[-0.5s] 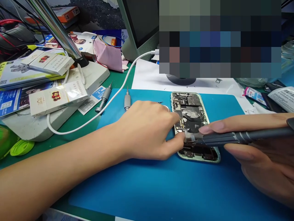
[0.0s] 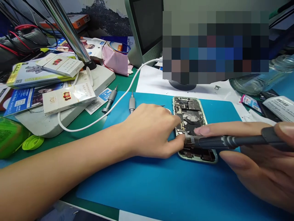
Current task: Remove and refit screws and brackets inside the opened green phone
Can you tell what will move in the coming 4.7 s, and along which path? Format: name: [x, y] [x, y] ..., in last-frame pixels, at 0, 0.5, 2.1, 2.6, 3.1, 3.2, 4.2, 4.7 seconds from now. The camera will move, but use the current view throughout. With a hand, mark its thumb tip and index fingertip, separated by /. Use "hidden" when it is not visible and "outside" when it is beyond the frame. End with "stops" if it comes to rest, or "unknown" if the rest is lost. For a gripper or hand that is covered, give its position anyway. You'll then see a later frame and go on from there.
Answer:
dark grey precision screwdriver with cross-marked cap: hidden [230, 143] hidden [221, 135] [221, 138] [221, 139] [228, 141] [225, 142]

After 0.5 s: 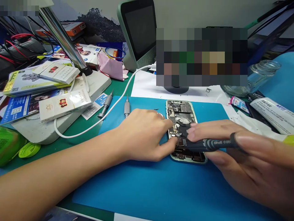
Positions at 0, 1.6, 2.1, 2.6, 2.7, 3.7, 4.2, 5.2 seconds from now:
dark grey precision screwdriver with cross-marked cap: [212, 144] hidden [203, 137] [203, 141] [204, 141] [209, 143] [206, 144] [225, 137]
left hand: [174, 136]/[158, 137] [173, 136]/[158, 136] [173, 136]/[159, 136] [175, 137]/[160, 137] [175, 139]/[162, 139] [175, 139]/[160, 139] [175, 140]/[161, 139] [162, 115]/[151, 125]

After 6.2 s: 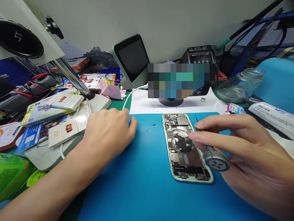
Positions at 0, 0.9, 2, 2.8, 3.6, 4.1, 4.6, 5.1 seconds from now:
dark grey precision screwdriver with cross-marked cap: [210, 152] [196, 139] [199, 135] [200, 138] [200, 133] [175, 134] [123, 127] [127, 129]
dark grey precision screwdriver: [107, 125] [107, 125] [107, 125] [107, 125] [107, 125] [107, 123] [108, 120] [61, 99]
silver precision screwdriver: hidden [139, 127] [137, 118] [135, 115] [135, 119] [112, 131] stops
left hand: [129, 117]/[120, 127] [134, 122]/[134, 125] [139, 120]/[137, 126] [137, 122]/[136, 127] [136, 132]/[140, 130] [92, 117]/[99, 117] [107, 134]/[103, 126] [66, 91]/[68, 109]
right hand: [206, 139]/[192, 137] [195, 152]/[188, 136] [203, 136]/[184, 132] [205, 135]/[187, 132] [203, 131]/[185, 130] [196, 147]/[162, 151] [123, 132]/[118, 124] [183, 129]/[169, 125]

